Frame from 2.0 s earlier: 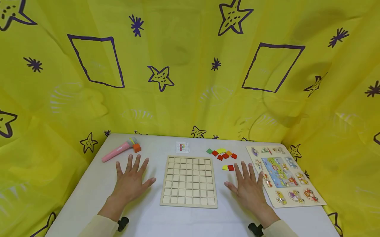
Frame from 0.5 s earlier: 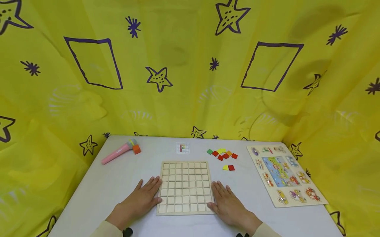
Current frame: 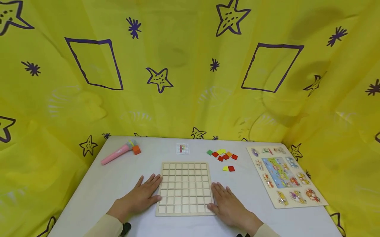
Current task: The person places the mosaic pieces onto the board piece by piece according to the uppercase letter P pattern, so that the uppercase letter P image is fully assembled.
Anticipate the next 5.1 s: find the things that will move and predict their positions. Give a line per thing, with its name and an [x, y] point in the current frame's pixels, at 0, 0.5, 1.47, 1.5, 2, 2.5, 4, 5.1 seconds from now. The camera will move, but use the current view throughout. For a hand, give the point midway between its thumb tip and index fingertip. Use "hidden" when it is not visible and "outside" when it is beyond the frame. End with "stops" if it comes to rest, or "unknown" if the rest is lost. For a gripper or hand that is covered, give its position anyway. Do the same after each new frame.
yellow mosaic tile: [226, 169] [226, 169] [224, 169] [224, 169] [223, 171] [223, 172] [222, 171] [205, 160]
right hand: [212, 197] [229, 173] [226, 170] [225, 171] [227, 172] [226, 173] [224, 173] [207, 162]

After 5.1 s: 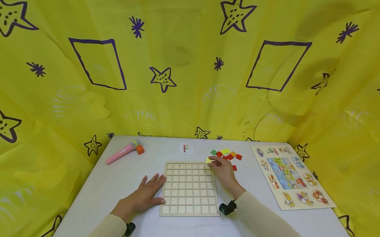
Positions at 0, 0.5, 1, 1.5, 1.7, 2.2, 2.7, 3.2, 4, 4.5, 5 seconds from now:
yellow mosaic tile: [209, 161] [199, 167] [196, 170] stops
right hand: [211, 162] [201, 168] [198, 171] [199, 173] [198, 173] [199, 173] [199, 170] [201, 167] [232, 151] [238, 151] [237, 154]

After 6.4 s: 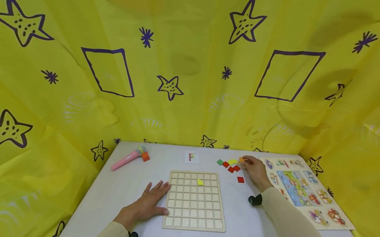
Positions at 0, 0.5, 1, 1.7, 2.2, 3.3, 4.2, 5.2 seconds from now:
orange mosaic tile: [242, 161] [238, 159] [228, 162] [213, 168] [201, 172] [195, 179] stops
right hand: [245, 161] [242, 159] [234, 163] [217, 169] [206, 173] [199, 180] [198, 183] [201, 176]

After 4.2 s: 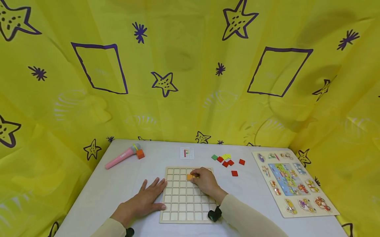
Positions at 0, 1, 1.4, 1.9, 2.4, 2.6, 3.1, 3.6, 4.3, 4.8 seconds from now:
right hand: [193, 179] [197, 172] [205, 165] [218, 160] [232, 163] [235, 165] [236, 171] stops

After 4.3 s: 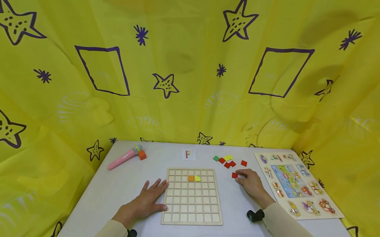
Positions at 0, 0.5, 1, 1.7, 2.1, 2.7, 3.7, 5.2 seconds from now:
red mosaic tile: [235, 175] [235, 173] [234, 170] [221, 170] [211, 169] [196, 167] [187, 172] [184, 178]
right hand: [239, 177] [239, 175] [238, 171] [226, 171] [215, 170] [200, 169] [191, 174] [187, 179]

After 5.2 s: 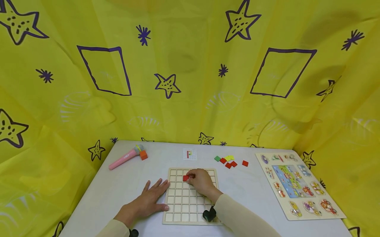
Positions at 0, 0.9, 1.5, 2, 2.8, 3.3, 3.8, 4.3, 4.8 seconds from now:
right hand: [189, 179] [192, 174] [203, 165] [227, 157] [249, 162] [246, 166] [246, 170] stops

